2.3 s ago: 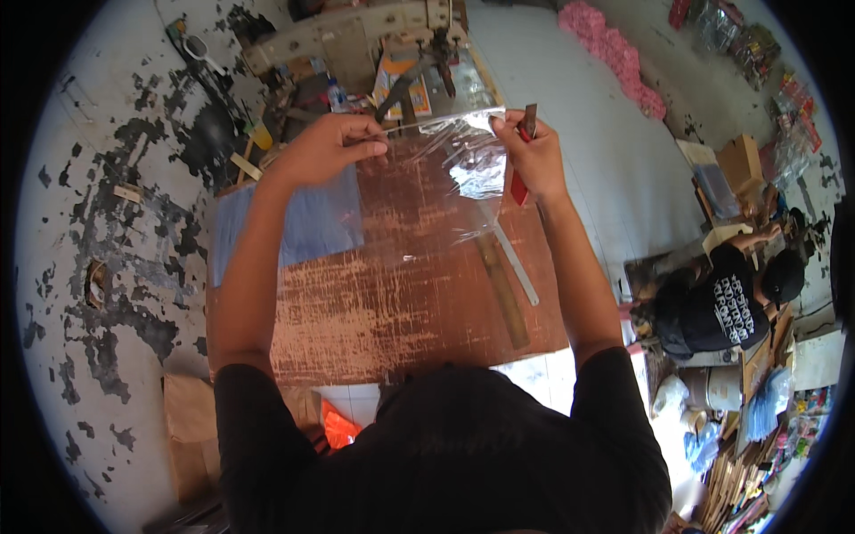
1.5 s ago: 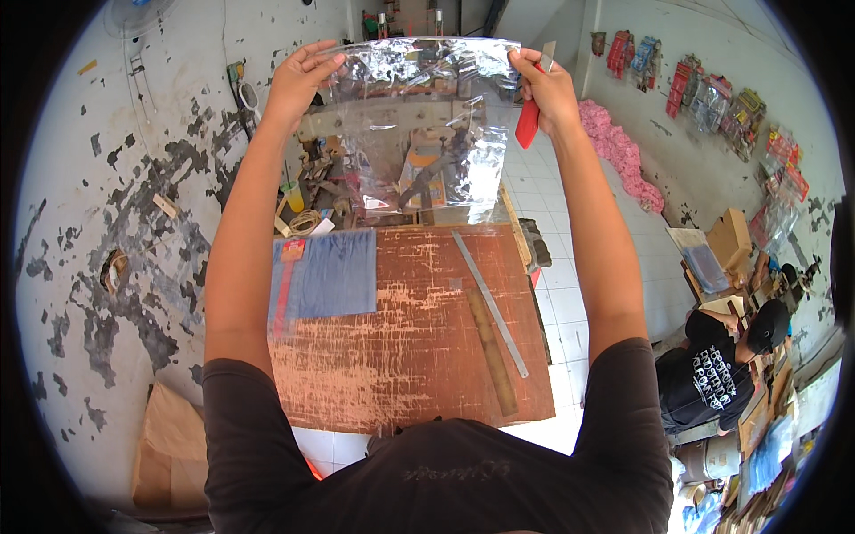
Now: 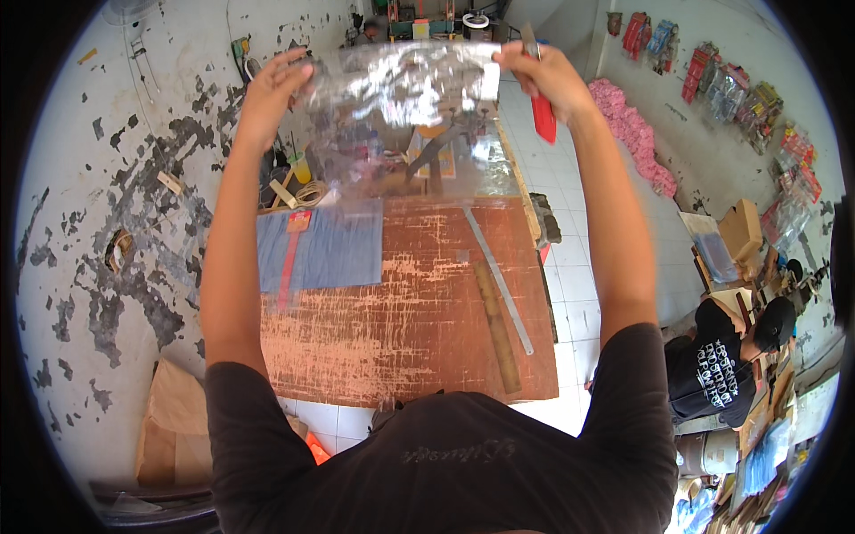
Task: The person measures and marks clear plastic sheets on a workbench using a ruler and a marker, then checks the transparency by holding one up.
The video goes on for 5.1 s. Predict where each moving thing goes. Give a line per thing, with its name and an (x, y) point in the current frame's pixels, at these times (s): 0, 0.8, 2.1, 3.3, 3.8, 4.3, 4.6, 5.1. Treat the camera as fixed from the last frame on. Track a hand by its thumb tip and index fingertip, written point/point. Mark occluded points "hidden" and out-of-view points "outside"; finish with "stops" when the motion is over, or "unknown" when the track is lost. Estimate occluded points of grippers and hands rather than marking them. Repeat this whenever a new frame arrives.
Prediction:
clear plastic sheet: (407, 127) (416, 325) (430, 321) stops
red utility knife: (538, 91) (486, 304) hidden hidden hidden hidden hidden (543, 281)
long steel ruler: (501, 280) (501, 280) (501, 280) (501, 280) (469, 236) (455, 240) (465, 250) (478, 246)
wide brown straightedge: (498, 327) (498, 327) (481, 313) (423, 316) stops
left hand: (308, 68)/(303, 57) (368, 285)/(361, 275) (418, 308)/(408, 288) (424, 325)/(418, 289) (427, 327)/(420, 291) (423, 327)/(417, 291) stops
right hand: (497, 60)/(499, 64) (471, 282)/(474, 281) (498, 372)/(504, 371) (483, 328)/(492, 320) (505, 278)/(510, 270) (490, 294)/(496, 285) (494, 292)/(500, 289) (527, 281)/(531, 285)

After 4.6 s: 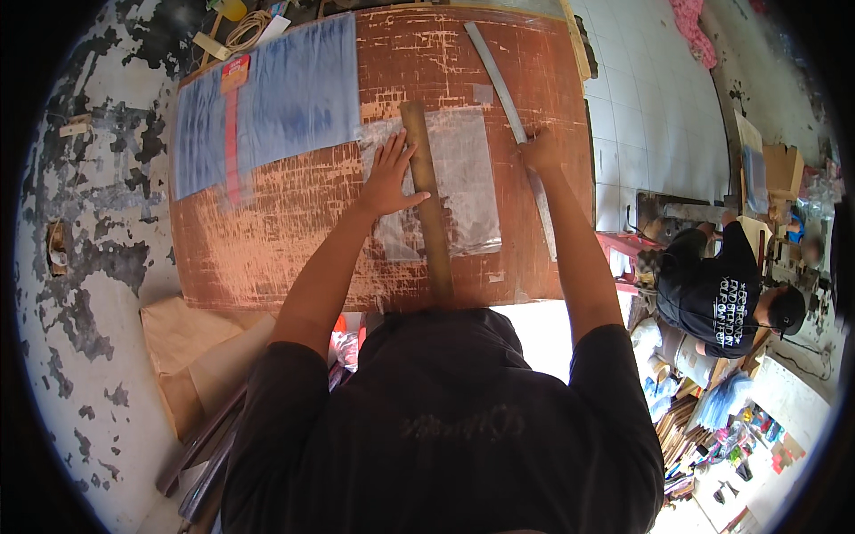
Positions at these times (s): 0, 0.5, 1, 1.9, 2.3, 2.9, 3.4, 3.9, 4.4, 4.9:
red utility knife: hidden (590, 147) (607, 137) (597, 134) (598, 134) (593, 133) (592, 133) (591, 134) (592, 135) (610, 198)
long steel ruler: (521, 136) (546, 133) (555, 118) (557, 110) (559, 112) (560, 111) (559, 111) (551, 112) (544, 116) (561, 186)
left hand: (428, 194)/(417, 142) (428, 200)/(421, 144) (427, 202)/(430, 142) (420, 203)/(427, 143) (418, 203)/(426, 143) stops
right hand: (520, 141)/(528, 137) (569, 142)/(573, 146) (572, 130)/(585, 132) (562, 127)/(573, 126) (560, 126)/(575, 128) (557, 126)/(570, 127) (556, 127)/(568, 126) (555, 126)/(567, 125) (556, 127)/(567, 125) (576, 193)/(586, 188)

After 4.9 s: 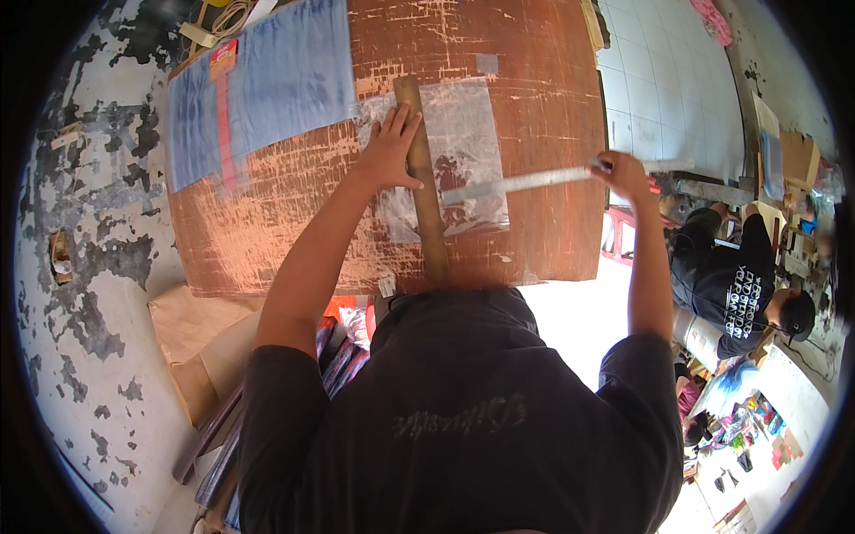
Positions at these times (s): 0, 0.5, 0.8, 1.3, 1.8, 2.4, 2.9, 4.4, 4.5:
red utility knife: (625, 176) (620, 214) (615, 213) stops
long steel ruler: (574, 174) (574, 206) stops
right hand: (589, 169)/(599, 164) (588, 204)/(597, 198) stops

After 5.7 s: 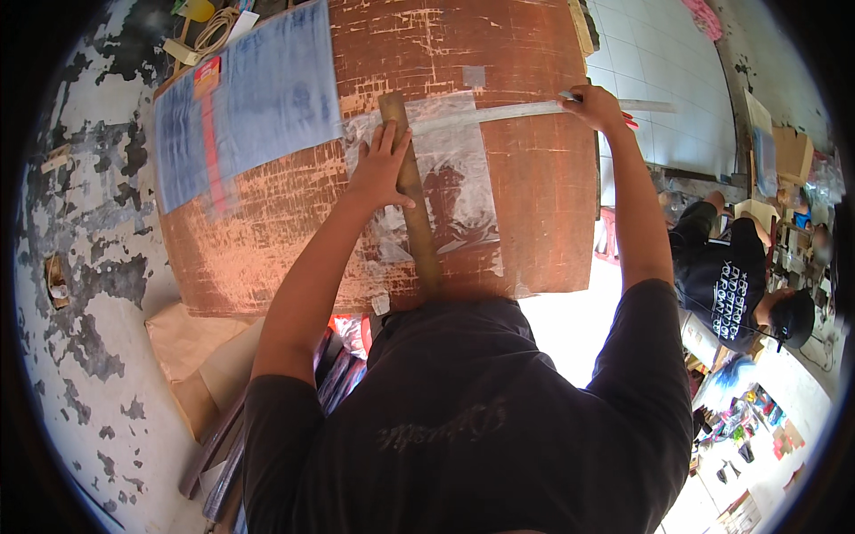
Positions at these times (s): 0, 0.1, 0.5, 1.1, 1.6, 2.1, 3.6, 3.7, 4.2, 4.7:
red utility knife: (598, 108) (599, 108) (599, 111) (529, 157) (463, 205) (419, 122) (436, 226) (438, 237) (448, 290) (463, 311)
long steel ruler: (548, 107) (549, 107) (548, 109) (510, 73) (524, 109) stops
right hand: (560, 103)/(574, 103) (560, 103)/(575, 104) (561, 104)/(574, 101) (509, 78)/(530, 71) (443, 181)/(459, 181) (404, 124)/(421, 129) (429, 224)/(438, 228) (430, 238)/(442, 237) (440, 284)/(449, 276) (452, 308)/(464, 316)

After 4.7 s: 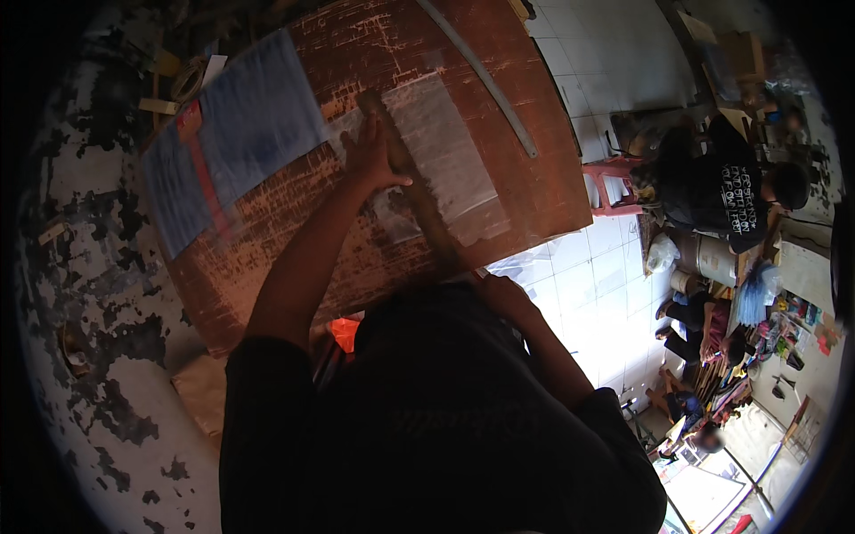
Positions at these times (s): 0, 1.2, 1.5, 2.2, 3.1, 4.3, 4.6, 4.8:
clear plastic sheet: (422, 163) (444, 167) (314, 107) outside outside (434, 163) (415, 162) (436, 152)
red utility knife: (484, 278) (512, 150) (483, 134) hidden hidden (478, 99) stops
wide brown straightedge: (412, 182) (393, 190) stops
left hand: (406, 187)/(379, 119) (378, 146)/(384, 139) (183, 94)/(200, 90) (101, 100)/(115, 91) (113, 72)/(131, 68) (371, 189)/(341, 175) (371, 186)/(345, 172) (387, 177)/(367, 160)
right hand: (472, 277)/(485, 283) (484, 169)/(498, 147) (467, 151)/(473, 129) unknown

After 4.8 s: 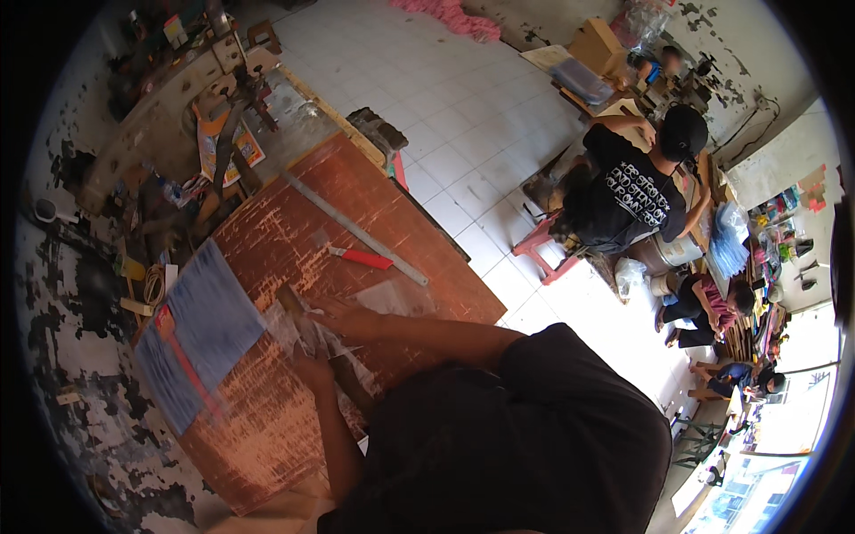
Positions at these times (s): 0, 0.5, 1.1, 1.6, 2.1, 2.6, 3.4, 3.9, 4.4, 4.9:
clear plastic sheet: (350, 314) (576, 94) (592, 106) (583, 113) (575, 116) (578, 106) (551, 105) (544, 111) (551, 100) (520, 57)
left hand: (323, 344)/(304, 335) (287, 391)/(277, 384) (333, 406)/(309, 399) (340, 407)/(308, 397) (342, 408)/(310, 397) (344, 410)/(311, 399) (352, 411)/(315, 399) (354, 410)/(316, 399) (354, 409)/(317, 398) (358, 394)/(330, 386)
right hand: (342, 334)/(315, 318) (571, 114)/(573, 99) (595, 133)/(610, 118) (592, 147)/(609, 130) (581, 142)/(598, 130) (571, 133)/(585, 125) (562, 121)/(575, 115) (573, 115)/(574, 110) (570, 105)/(566, 102) (570, 72)/(566, 69)

